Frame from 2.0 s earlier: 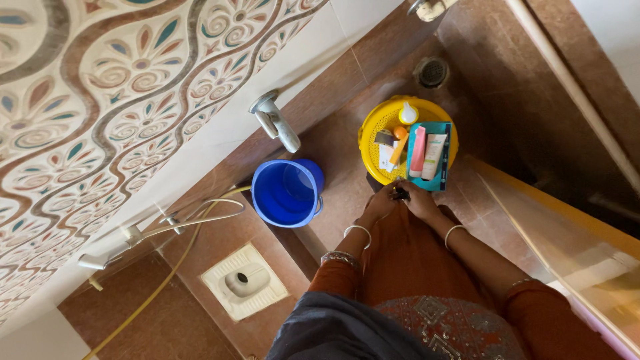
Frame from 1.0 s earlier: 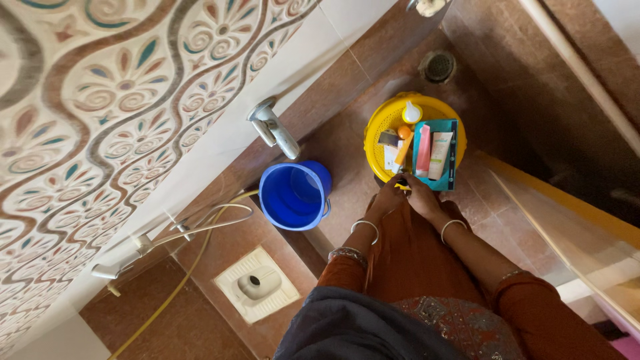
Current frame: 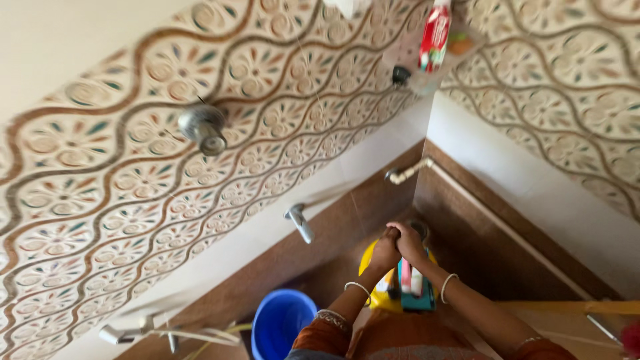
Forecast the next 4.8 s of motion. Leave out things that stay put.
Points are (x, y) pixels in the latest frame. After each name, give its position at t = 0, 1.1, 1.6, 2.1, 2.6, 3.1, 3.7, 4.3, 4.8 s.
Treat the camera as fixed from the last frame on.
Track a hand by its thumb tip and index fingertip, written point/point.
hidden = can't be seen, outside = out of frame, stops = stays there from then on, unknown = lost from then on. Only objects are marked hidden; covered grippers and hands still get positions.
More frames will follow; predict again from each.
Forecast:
left hand: (401, 245)/(401, 231) outside outside outside outside outside outside outside outside
right hand: (396, 232)/(388, 223) outside outside outside outside outside outside outside outside

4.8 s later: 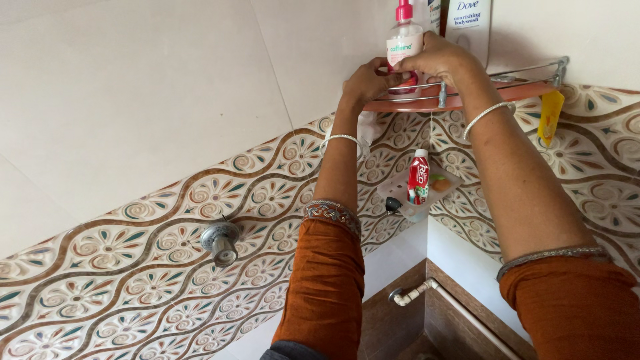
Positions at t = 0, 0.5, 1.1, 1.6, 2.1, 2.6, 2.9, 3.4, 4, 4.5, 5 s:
clear pump bottle with pink pump and pink-white label: (404, 49) (404, 52) (401, 52) (407, 51) (414, 47) (421, 43) (420, 43) (416, 45) (408, 47) (408, 44) (409, 51)
left hand: (410, 78)/(390, 65) (411, 81)/(393, 64) (411, 82)/(394, 64) (410, 79)/(398, 64) (407, 85)/(398, 71) (427, 83)/(413, 68) (429, 83)/(404, 63) (432, 83)/(405, 63) (432, 79)/(406, 63) (432, 81)/(409, 56) (421, 77)/(407, 56)
right hand: (399, 68)/(412, 49) (399, 71)/(411, 44) (399, 73)/(414, 41) (403, 72)/(421, 39) (404, 69)/(424, 39) (406, 59)/(420, 46) (404, 60)/(418, 48) (407, 59)/(428, 40) (409, 56)/(434, 35) (420, 44)/(438, 16) (423, 47)/(444, 9)

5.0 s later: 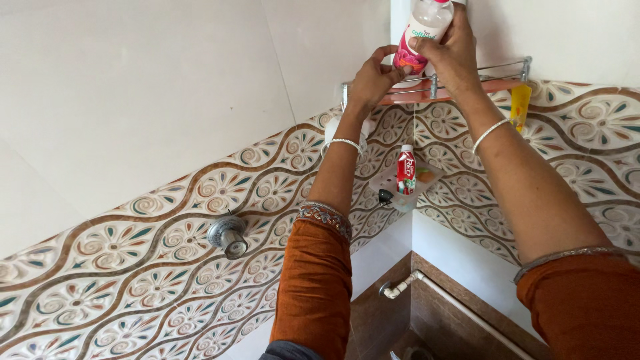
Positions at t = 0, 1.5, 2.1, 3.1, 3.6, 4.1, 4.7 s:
clear pump bottle with pink pump and pink-white label: (422, 36) (410, 215) (414, 299) outside outside outside outside
left hand: (411, 68)/(396, 49) (415, 246)/(400, 223) (421, 330)/(407, 305) outside outside outside outside
right hand: (414, 39)/(431, 5) (403, 229)/(413, 199) (408, 315)/(417, 284) outside/(409, 348) outside outside outside

